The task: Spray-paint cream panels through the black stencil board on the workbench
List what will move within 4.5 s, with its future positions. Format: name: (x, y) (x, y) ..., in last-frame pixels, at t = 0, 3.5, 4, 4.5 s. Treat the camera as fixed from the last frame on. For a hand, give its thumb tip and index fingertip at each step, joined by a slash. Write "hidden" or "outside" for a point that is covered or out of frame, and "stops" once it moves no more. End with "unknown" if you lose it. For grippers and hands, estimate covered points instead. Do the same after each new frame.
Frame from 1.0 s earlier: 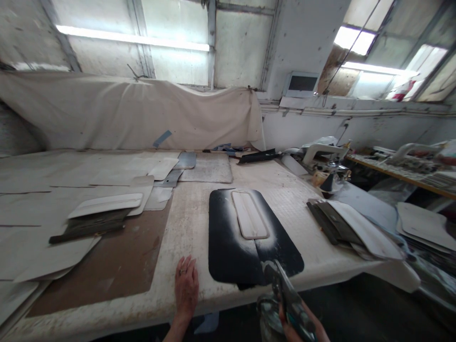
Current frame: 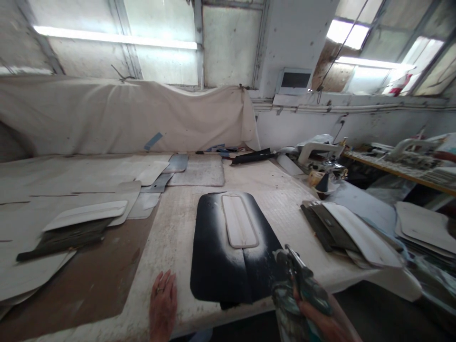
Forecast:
metal spray gun with teal grip and paint cup: (295, 293) (230, 204) (239, 220) (255, 249)
right hand: (297, 299)/(296, 295) (232, 204)/(232, 204) (241, 220)/(240, 221) (260, 255)/(257, 256)

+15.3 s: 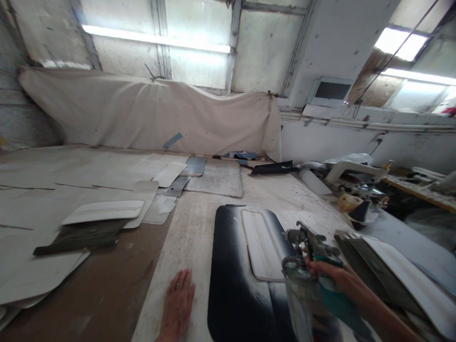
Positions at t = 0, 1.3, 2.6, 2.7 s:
metal spray gun with teal grip and paint cup: (308, 271) (294, 255) (321, 327) (318, 337)
right hand: (312, 262)/(316, 275) (295, 241)/(299, 252) (328, 327)/(327, 334) (325, 337)/(321, 340)

